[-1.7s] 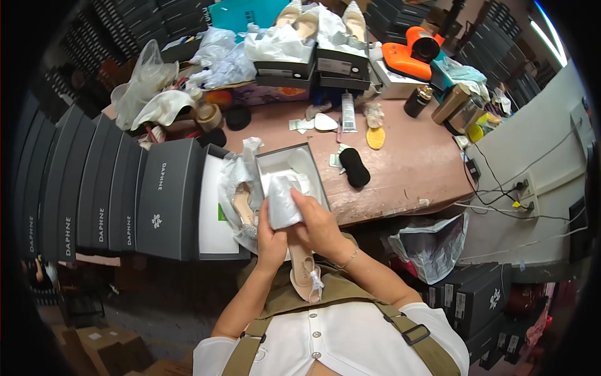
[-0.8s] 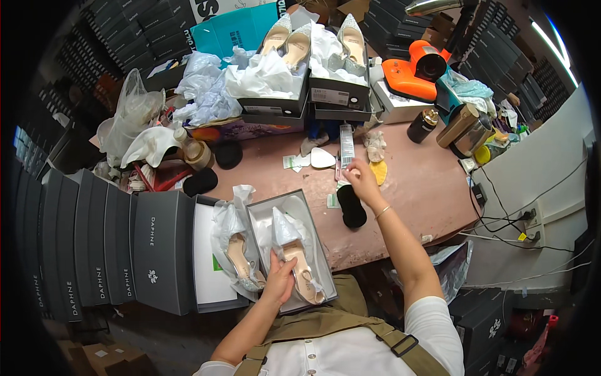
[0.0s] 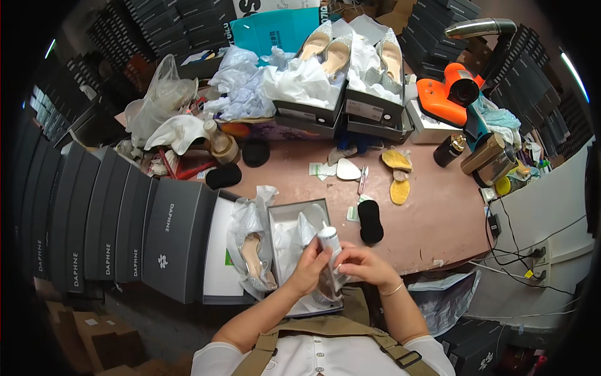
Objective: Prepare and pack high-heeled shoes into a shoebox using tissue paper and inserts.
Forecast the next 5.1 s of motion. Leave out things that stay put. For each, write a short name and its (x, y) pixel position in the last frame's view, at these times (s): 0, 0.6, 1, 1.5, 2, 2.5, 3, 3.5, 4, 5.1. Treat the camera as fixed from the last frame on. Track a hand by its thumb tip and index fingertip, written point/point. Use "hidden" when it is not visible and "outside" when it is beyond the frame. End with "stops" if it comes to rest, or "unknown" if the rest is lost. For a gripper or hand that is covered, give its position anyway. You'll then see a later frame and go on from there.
silver high-heeled shoe: (310, 237) (310, 237) (310, 237) (310, 237) (310, 237) (310, 237) (310, 237) (312, 246) (289, 256) (376, 241)
glue tube: (332, 250) (305, 315) (308, 320) (307, 318) (308, 316) (304, 304) (347, 168) (340, 176) stops
small white tube cap: (325, 225) (335, 267) (342, 300) (332, 299) (331, 299) (315, 285) (334, 150) (316, 162) stops
white fabric shoe bag: (288, 240) (288, 240) (288, 240) (288, 240) (288, 240) (288, 240) (288, 240) (288, 240) (288, 240) (309, 266)
left hand: (328, 249)/(327, 232) (315, 317)/(308, 291) (317, 324)/(313, 297) (318, 325)/(313, 298) (319, 325)/(314, 298) (316, 308)/(309, 283) (248, 263)/(236, 252) (261, 268)/(257, 253) (277, 286)/(284, 275) (302, 228)/(299, 224)
right hand: (343, 266)/(341, 263) (343, 285)/(341, 282) (348, 296)/(344, 292) (340, 291)/(335, 290) (339, 292)/(334, 290) (314, 309)/(319, 278) (347, 188)/(355, 168) (318, 298)/(327, 285) (324, 313)/(319, 305) (407, 296)/(382, 270)

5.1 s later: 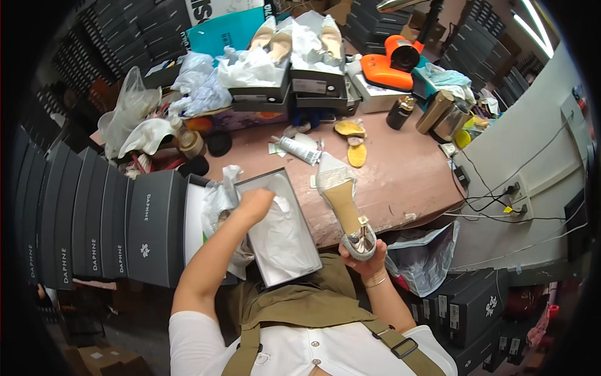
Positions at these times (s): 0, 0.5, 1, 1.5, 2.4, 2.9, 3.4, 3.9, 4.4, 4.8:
silver high-heeled shoe: (344, 205) (333, 238) (289, 273) hidden hidden hidden hidden hidden hidden hidden
silver high-heeled shoe: (222, 216) (222, 216) (222, 216) (222, 216) (222, 216) (244, 217) (330, 205) (315, 211) (300, 222) hidden
white fabric shoe bag: (282, 235) (245, 145) (275, 213) (288, 213) (383, 177) (401, 183) stops
white fabric shoe bag: (212, 205) (212, 205) (212, 205) (212, 205) (212, 205) (209, 215) (239, 195) (260, 205) (242, 212) (298, 234)
white tissue paper sheet: (230, 177) (230, 177) (230, 177) (230, 177) (230, 177) (242, 172) (258, 166) (215, 201) (207, 221) (235, 198)
left hand: (270, 201)/(267, 199) (223, 167)/(223, 140) (254, 257)/(252, 237) (289, 279)/(297, 262) (222, 241)/(211, 232) (226, 233)/(221, 218) (234, 171)/(231, 177) (229, 234)/(230, 230) (260, 237)/(270, 209) (323, 292)/(341, 271)
right hand: (381, 241)/(350, 222) (398, 280)/(359, 244) (311, 277)/(298, 256) (303, 247)/(296, 235) (368, 192)/(364, 183) (264, 265)/(259, 235) (395, 229)/(357, 213) (346, 209)/(309, 205) (356, 229)/(322, 224) (306, 217)/(296, 193)

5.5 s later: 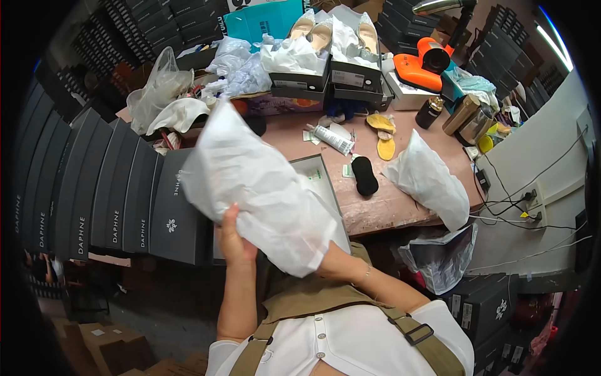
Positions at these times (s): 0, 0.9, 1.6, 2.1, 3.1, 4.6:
white fabric shoe bag: (429, 180) (429, 180) (429, 180) (426, 164) (326, 204) (328, 188)
white fabric shoe bag: (263, 193) (309, 201) (312, 228) (301, 219) stops
white tissue paper sheet: (191, 177) (270, 117) hidden hidden hidden hidden
left hand: (234, 206)/(230, 192) (252, 144)/(253, 120) (296, 228)/(297, 218) (376, 211)/(378, 207) (324, 199)/(360, 200) (303, 183)/(297, 179)
right hand: (312, 236)/(300, 216) (321, 225)/(323, 214) (339, 235)/(341, 216) (461, 151)/(459, 145) (303, 292)/(293, 283) (338, 223)/(351, 197)

